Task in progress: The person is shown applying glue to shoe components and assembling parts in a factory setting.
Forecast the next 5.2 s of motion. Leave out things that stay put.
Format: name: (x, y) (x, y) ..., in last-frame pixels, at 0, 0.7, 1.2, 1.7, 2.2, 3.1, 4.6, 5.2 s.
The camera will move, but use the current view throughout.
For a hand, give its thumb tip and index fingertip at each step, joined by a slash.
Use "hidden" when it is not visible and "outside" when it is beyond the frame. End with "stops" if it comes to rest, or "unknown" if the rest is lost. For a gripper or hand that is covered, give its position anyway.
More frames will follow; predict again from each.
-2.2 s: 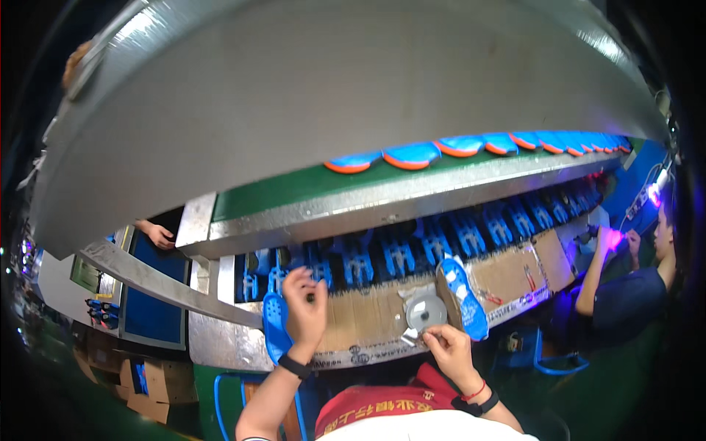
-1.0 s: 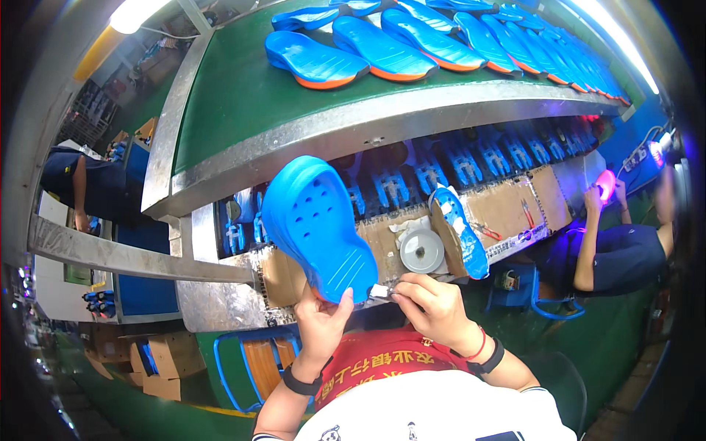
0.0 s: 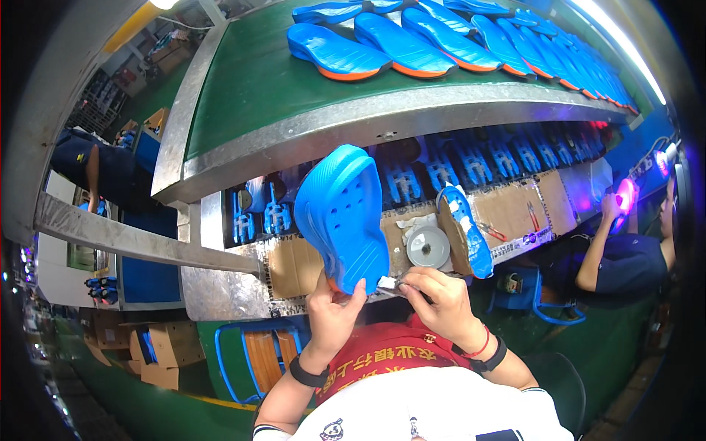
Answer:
blue shoe sole with orange trim: (343, 219) (337, 194) (301, 72) (328, 62) stops
metal clip glue applicator with white pad: (389, 284) (411, 261) (432, 253) (428, 265) (431, 261) (404, 289) (408, 275) (406, 280)
red-handled pliers: (492, 233) (492, 233) (492, 233) (492, 233) (492, 233) (491, 229) (446, 285) (446, 283)
left hand: (361, 282)/(347, 266) (365, 264)/(341, 241) (281, 98)/(298, 98) (360, 241)/(361, 234) (425, 287)/(430, 257) (400, 287)/(397, 273) (391, 286)/(388, 270) (390, 292)/(387, 275)
right hand: (406, 287)/(408, 280) (430, 261)/(432, 256) (449, 256)/(451, 252) (449, 262)/(447, 259) (434, 281)/(432, 274) (493, 227)/(496, 228) (456, 293)/(458, 282) (453, 289)/(454, 280)

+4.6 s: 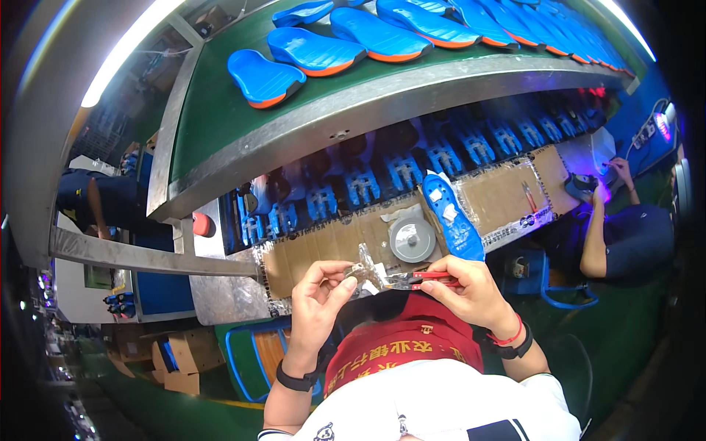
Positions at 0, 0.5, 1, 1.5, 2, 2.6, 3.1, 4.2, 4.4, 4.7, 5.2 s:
metal clip glue applicator with white pad: (370, 271) (370, 276) (374, 278) (359, 272) (360, 272) (359, 268) (359, 271) (349, 266) (349, 265) (348, 265) (343, 261)
red-handled pliers: (419, 279) (419, 277) (418, 266) (412, 281) (409, 274) (409, 275) (404, 267) (404, 276) (403, 273) stops
left hand: (351, 283)/(350, 267) (353, 289)/(350, 272) (355, 289)/(353, 273) (345, 282)/(340, 267) (346, 282)/(341, 266) (345, 279)/(340, 264) (346, 282)/(342, 268) (334, 276)/(330, 262) (334, 276)/(329, 261) (333, 275)/(329, 261) (330, 273)/(322, 258)
right hand: (423, 288)/(427, 276) (420, 283)/(423, 274) (418, 274)/(418, 269) (414, 287)/(415, 279) (408, 280)/(411, 272) (410, 280)/(413, 273) (402, 271)/(404, 267) (403, 282)/(408, 274) (403, 279)/(408, 272) stops

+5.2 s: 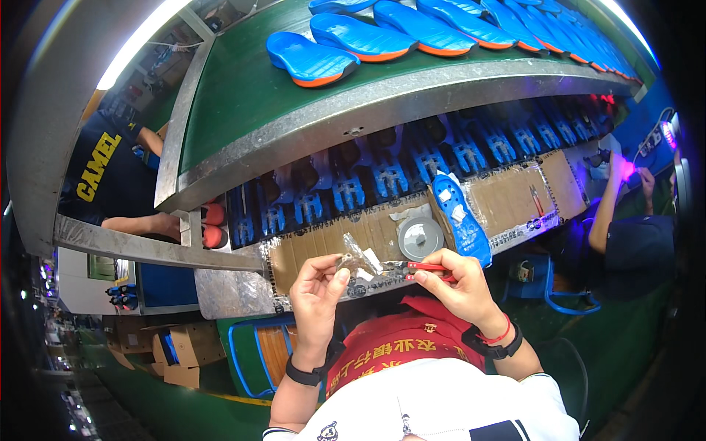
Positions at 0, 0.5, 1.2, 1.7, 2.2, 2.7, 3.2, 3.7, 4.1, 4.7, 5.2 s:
metal clip glue applicator with white pad: (360, 258) (358, 256) (351, 256) (347, 255) (343, 253) (344, 252) (344, 251) (349, 251) (349, 253) (331, 259) (324, 262)
red-handled pliers: (417, 270) (414, 269) (410, 269) (400, 273) (401, 266) (398, 268) (394, 268) (395, 269) (398, 266) (454, 213) (479, 217)
left hand: (346, 271)/(338, 254) (344, 270)/(337, 253) (338, 272)/(329, 254) (333, 271)/(326, 255) (329, 269)/(322, 250) (330, 270)/(324, 252) (330, 268)/(323, 249) (334, 270)/(328, 253) (337, 272)/(330, 256) (320, 274)/(314, 260) (311, 276)/(310, 264)
right hand: (418, 275)/(420, 268) (414, 274)/(415, 267) (410, 276)/(412, 268) (399, 277)/(401, 269) (399, 273)/(402, 265) (396, 275)/(399, 267) (393, 274)/(397, 266) (393, 273)/(398, 265) (392, 275)/(397, 265) (453, 219)/(458, 214) (480, 218)/(482, 217)

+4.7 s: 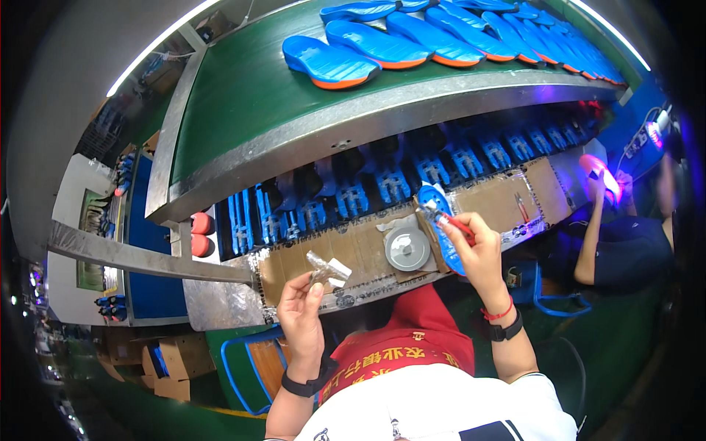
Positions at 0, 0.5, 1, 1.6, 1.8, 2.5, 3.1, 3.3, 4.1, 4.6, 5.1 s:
metal clip glue applicator with white pad: (328, 270) (320, 274) (328, 269) (333, 267) (328, 264) (348, 251) (364, 255) (365, 254) (403, 249) (406, 255) (399, 255)
red-handled pliers: (449, 222) (470, 225) (464, 227) (466, 226) (462, 228) (478, 226) (471, 208) (443, 220) (462, 265) (457, 265) (451, 270)
left hand: (317, 285)/(310, 272) (307, 288)/(305, 276) (315, 282)/(312, 271) (319, 280)/(318, 269) (318, 280)/(316, 267) (335, 265)/(336, 255) (349, 268)/(354, 255) (352, 263)/(358, 251) (388, 266)/(379, 245) (393, 272)/(386, 252) (384, 273)/(376, 253)
right hand: (448, 227)/(453, 223) (471, 226)/(473, 225) (463, 230)/(468, 232) (468, 233)/(469, 229) (465, 236)/(466, 235) (474, 226)/(471, 226) (480, 211)/(472, 210) (456, 227)/(442, 221) (456, 278)/(457, 257) (452, 277)/(457, 255) (447, 279)/(453, 263)

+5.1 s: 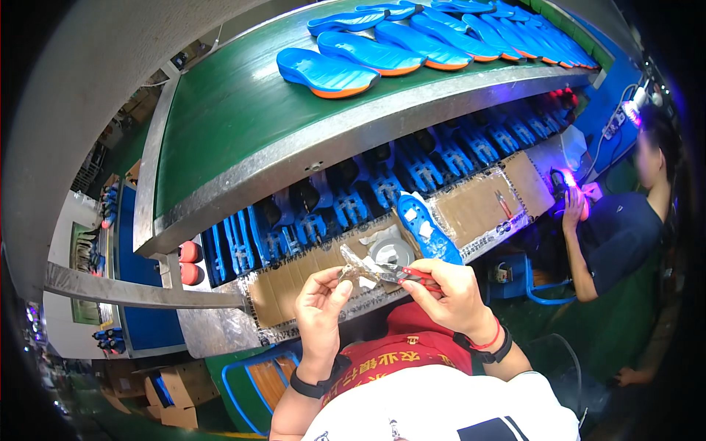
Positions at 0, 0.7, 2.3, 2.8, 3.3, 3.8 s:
red-handled pliers: (409, 276) (409, 277) (399, 286) (405, 278) (406, 280) (397, 286)
right hand: (407, 284)/(410, 268) (405, 284)/(409, 269) (397, 292)/(400, 278) (402, 288)/(405, 274) (402, 289)/(405, 275) (395, 292)/(399, 277)

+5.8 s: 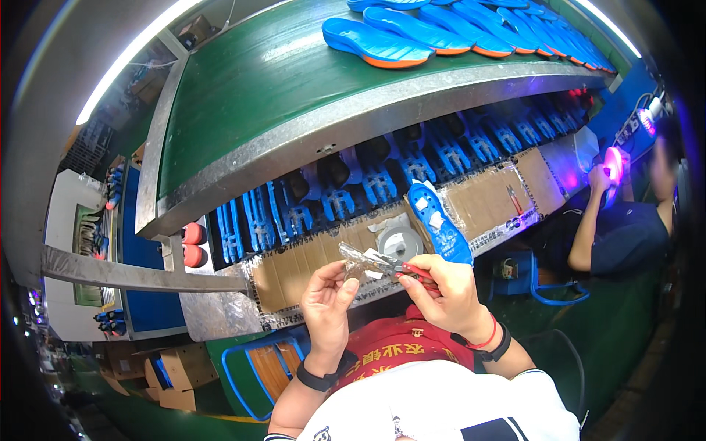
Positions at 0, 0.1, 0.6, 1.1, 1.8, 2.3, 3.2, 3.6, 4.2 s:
metal clip glue applicator with white pad: (363, 261) (362, 260) (368, 262) (365, 274) (358, 292) (360, 291) (364, 286) (321, 290) (327, 314)
red-handled pliers: (409, 272) (409, 274) (413, 270) (421, 276) (407, 295) (406, 293) (402, 276) (395, 288) (378, 314)
left hand: (355, 283)/(343, 260) (354, 282)/(342, 260) (361, 283)/(347, 260) (353, 290)/(340, 266) (333, 306)/(337, 307) (332, 308)/(342, 309) (341, 303)/(345, 299) (312, 297)/(326, 272) (322, 312)/(338, 288)
right hand: (403, 279)/(409, 265) (404, 280)/(410, 266) (406, 277)/(411, 264) (417, 283)/(423, 266) (413, 306)/(416, 289) (409, 306)/(415, 289) (400, 288)/(407, 274) (398, 298)/(400, 281) (384, 325)/(380, 311)

